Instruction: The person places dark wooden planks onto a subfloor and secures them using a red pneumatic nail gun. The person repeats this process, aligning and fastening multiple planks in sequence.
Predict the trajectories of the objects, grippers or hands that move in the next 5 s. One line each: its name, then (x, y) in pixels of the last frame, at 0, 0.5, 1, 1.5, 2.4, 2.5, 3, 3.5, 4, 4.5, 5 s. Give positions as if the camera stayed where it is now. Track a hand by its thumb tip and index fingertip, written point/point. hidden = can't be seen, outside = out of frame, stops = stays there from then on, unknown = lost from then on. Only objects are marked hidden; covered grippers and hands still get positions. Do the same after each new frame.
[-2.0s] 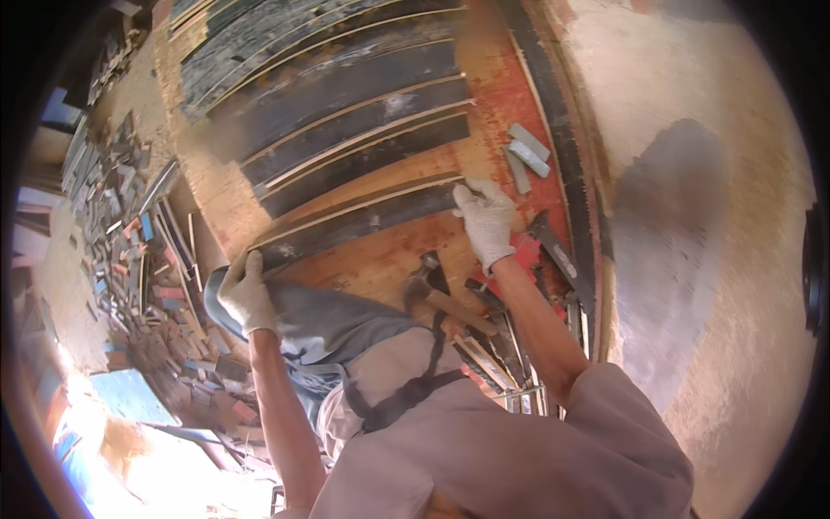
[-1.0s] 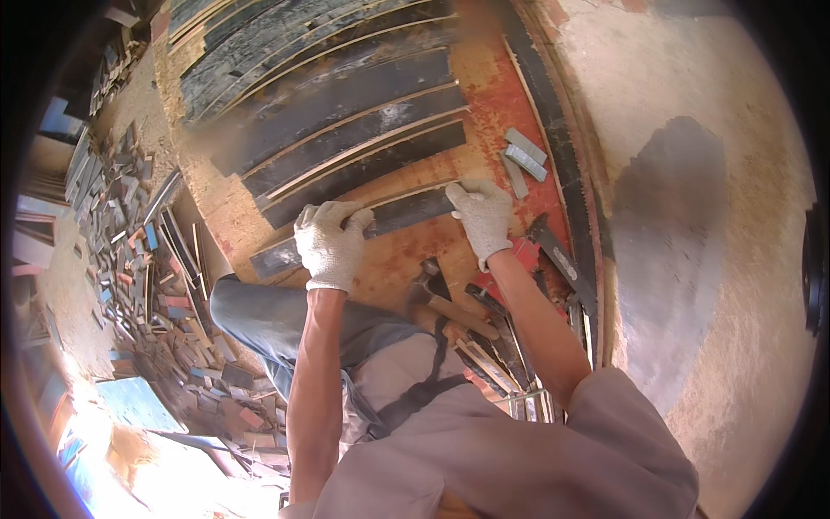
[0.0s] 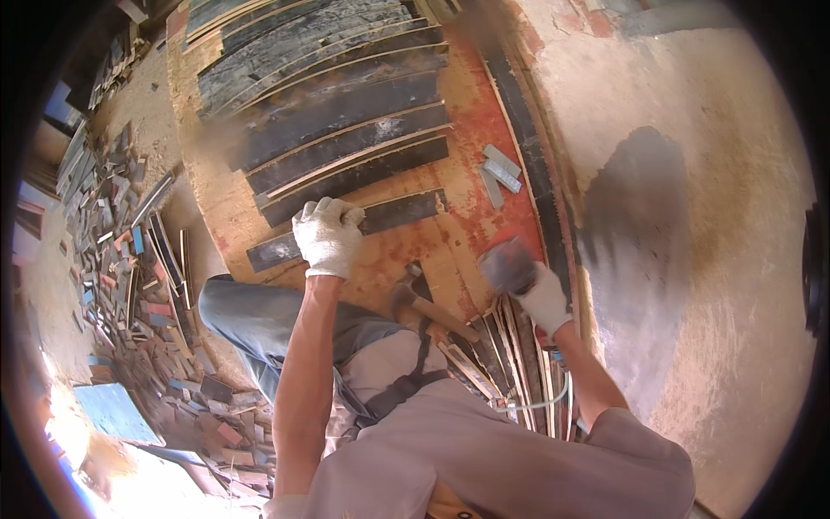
red pneumatic nail gun: (512, 270) (508, 228) (509, 224) (485, 228) (476, 250) (471, 252) (462, 259) (433, 270) (421, 279) (432, 289) (387, 310)
pair of dark wooden planks: (348, 223) (348, 225) (346, 225) (339, 226) (398, 230) (397, 233) (399, 231) (397, 226) (402, 217) (392, 225) (185, 298)
left hand: (355, 210)/(352, 214) (355, 211)/(351, 214) (355, 210)/(351, 215) (357, 211)/(354, 216) (318, 245)/(328, 245) (320, 246)/(329, 247) (321, 245)/(331, 247) (326, 245)/(336, 243) (331, 246)/(350, 243) (313, 247)/(328, 247) (151, 312)/(135, 321)
right hand: (513, 286)/(525, 268) (492, 250)/(501, 268) (494, 249)/(488, 244) (469, 257)/(462, 247) (470, 277)/(464, 274) (464, 279)/(462, 281) (457, 287)/(460, 295) (434, 299)/(445, 310) (425, 303)/(431, 297) (441, 326)/(449, 289) (416, 274)/(420, 256)

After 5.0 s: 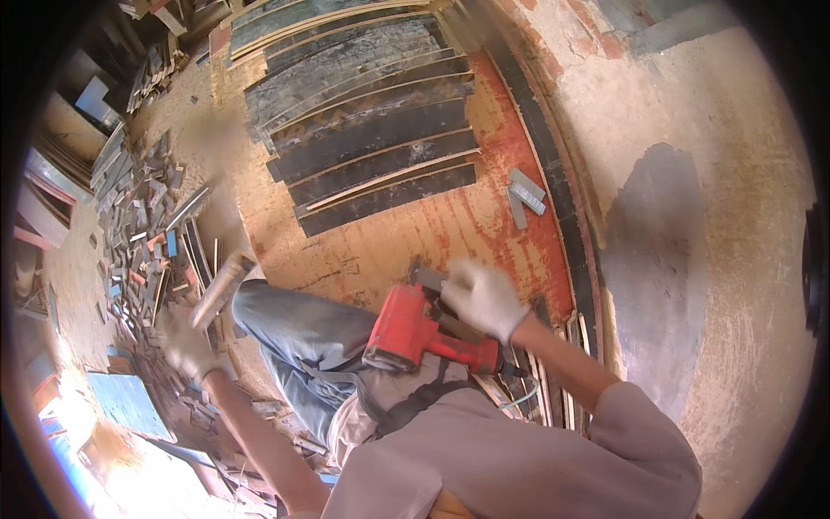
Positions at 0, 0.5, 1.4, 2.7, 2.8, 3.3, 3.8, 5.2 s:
pair of dark wooden planks: (386, 192) (384, 222) (384, 226) (399, 266) (399, 262) (392, 249) (390, 246) (393, 242)
left hand: (185, 299)/(167, 306) (312, 249)/(285, 229) (309, 254)/(292, 241) (298, 265)/(286, 243) (298, 263)/(290, 241) (292, 260)/(291, 248) (300, 263)/(291, 256) (299, 269)/(290, 263)
right hand: (448, 288)/(452, 272) (463, 209)/(480, 180) (471, 189)/(472, 194) (501, 234)/(496, 229) (504, 235)/(498, 230) (488, 229)/(487, 224) (481, 224)/(481, 216) (476, 222)/(477, 219)

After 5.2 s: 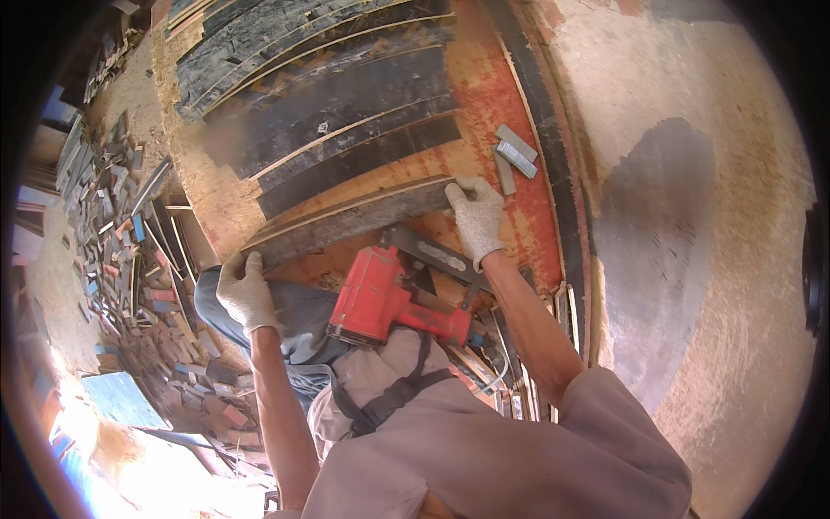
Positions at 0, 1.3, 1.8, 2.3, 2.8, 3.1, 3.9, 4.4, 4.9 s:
red pneumatic nail gun: (386, 296) (386, 296) (393, 295) (525, 229) (524, 232) (502, 227) (484, 229) (489, 246) (464, 250)
pair of dark wooden planks: (353, 217) (358, 215) (354, 215) (356, 215) (351, 213) (349, 215) (353, 215) (400, 209) (403, 204)
left hand: (255, 256)/(245, 250) (357, 213)/(349, 208) (358, 212)/(351, 207) (356, 209)/(349, 205) (359, 210)/(351, 205) (359, 208)/(351, 203) (273, 212)/(251, 217) (315, 234)/(325, 232) (323, 231)/(333, 229)
right hand: (449, 184)/(450, 180) (454, 191)/(460, 180) (412, 323)/(425, 264) (505, 257)/(514, 279) (505, 262)/(499, 253) (484, 258)/(488, 273) (466, 261)/(455, 245) (472, 280)/(478, 299) (448, 284)/(459, 303)

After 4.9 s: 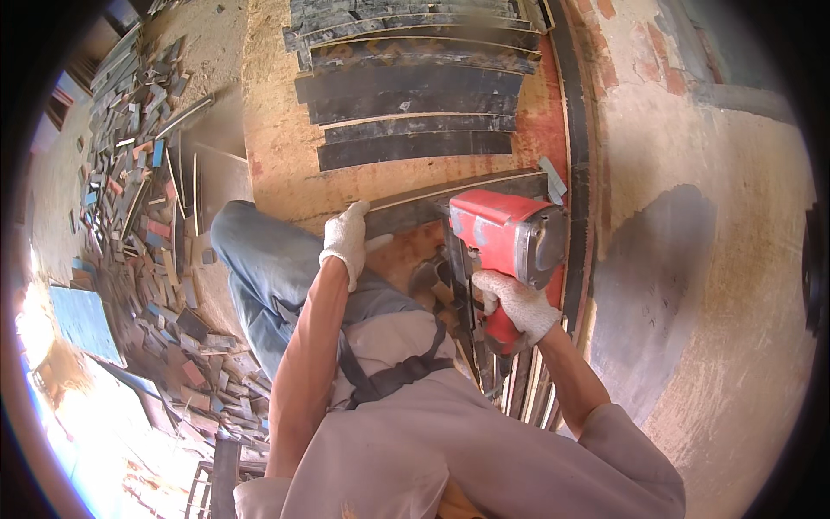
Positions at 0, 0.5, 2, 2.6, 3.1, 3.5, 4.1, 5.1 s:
red pneumatic nail gun: (501, 247) (499, 248) (410, 276) stops
pair of dark wooden planks: (444, 200) (445, 194) (179, 213) hidden hidden hidden hidden hidden
pair of dark wooden planks: (415, 140) (415, 140) (415, 140) (391, 172) (394, 179) (414, 205) (392, 185) (390, 195)
left hand: (364, 201)/(371, 204) (363, 198)/(369, 202) (240, 186)/(217, 173) (305, 183)/(293, 173) (291, 196)/(284, 180) (291, 186)/(286, 182) (285, 187)/(281, 186) (285, 199)/(277, 196)
right hand: (476, 275)/(481, 295) (475, 281)/(470, 283) (469, 210)/(480, 185) (483, 183)/(501, 162) (499, 192)/(500, 178) (526, 207)/(520, 197) (490, 175)/(493, 165) (481, 189)/(485, 181)

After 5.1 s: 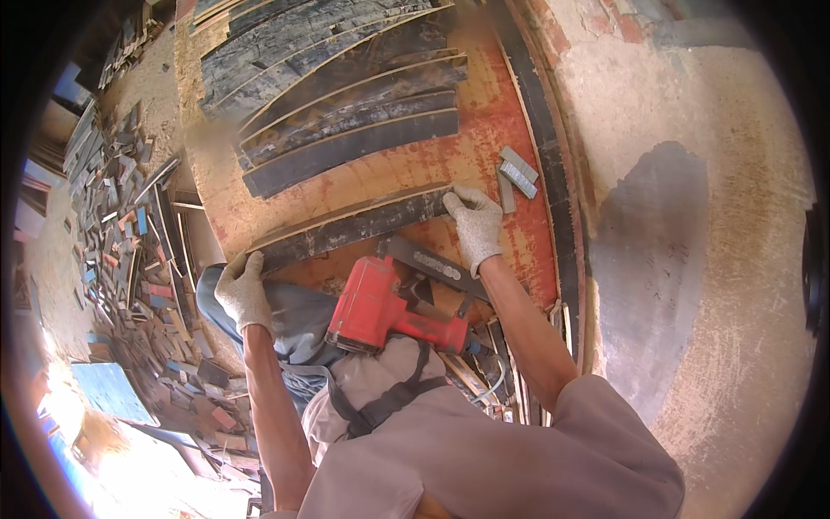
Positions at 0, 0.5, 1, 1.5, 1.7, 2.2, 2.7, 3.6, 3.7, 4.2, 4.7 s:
red pneumatic nail gun: (384, 305) (384, 305) (384, 305) (384, 305) (384, 305) (384, 302) (500, 274) (518, 218) (516, 219) (502, 226) (509, 238)
pair of dark wooden planks: (353, 226) (354, 226) (354, 221) (352, 221) (352, 220) (351, 223) (351, 220) (350, 221) (354, 220) (350, 220) (384, 217)
left hand: (256, 253)/(249, 250) (255, 254)/(248, 251) (255, 248)/(239, 245) (382, 234)/(378, 197) (383, 231)/(378, 196) (385, 199)/(382, 198) (387, 199)/(384, 199) (389, 200)/(386, 198) (390, 201)/(387, 199) (339, 202)/(327, 199) (288, 236)/(295, 237)
right hand: (446, 195)/(449, 186) (448, 198)/(450, 189) (446, 191)/(449, 184) (445, 193)/(448, 187) (445, 191)/(448, 187) (420, 303)/(435, 251) (480, 310)/(485, 301) (506, 254)/(496, 241) (503, 258)/(490, 246) (488, 260)/(474, 245) (491, 274)/(497, 290)

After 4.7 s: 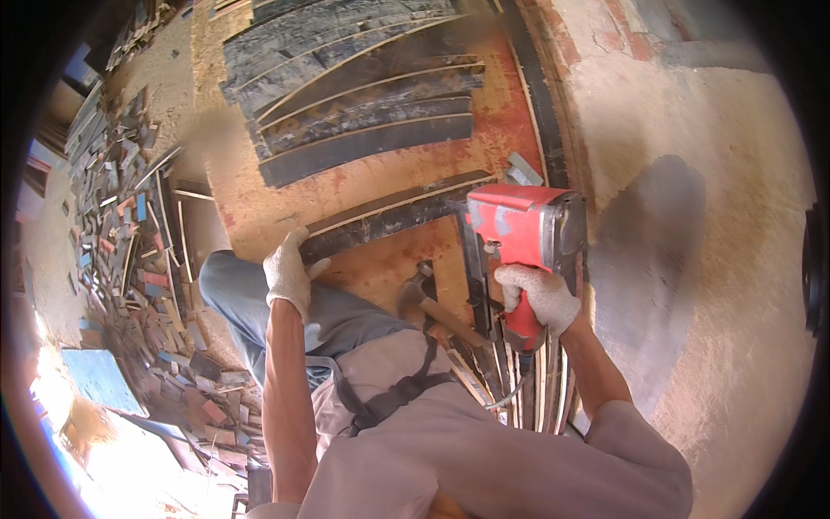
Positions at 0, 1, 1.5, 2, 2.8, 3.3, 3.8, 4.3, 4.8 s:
red pneumatic nail gun: (519, 239) (472, 247) (472, 247) (444, 250) (444, 256) (421, 295) (405, 299) stops
pair of dark wooden planks: (394, 214) (406, 213) (405, 212) (404, 203) (406, 205) (385, 213) (230, 245) (124, 285) (124, 285)
pair of dark wooden planks: (363, 143) (363, 143) (363, 143) (363, 143) (363, 143) (363, 143) (363, 143) (361, 152) (366, 198)
left hand: (298, 227)/(303, 229) (328, 227)/(332, 227) (328, 226)/(335, 227) (332, 225)/(340, 226) (333, 222)/(344, 225) (314, 224)/(320, 219) (151, 286)/(135, 292) (278, 191)/(250, 162) (279, 224)/(265, 217)
right hand: (499, 273)/(504, 289) (461, 285)/(466, 299) (459, 281)/(460, 292) (434, 292)/(443, 301) (436, 302)/(441, 289) (436, 320)/(448, 270) (477, 197)/(492, 171) (452, 164)/(457, 122) (454, 191)/(467, 166)

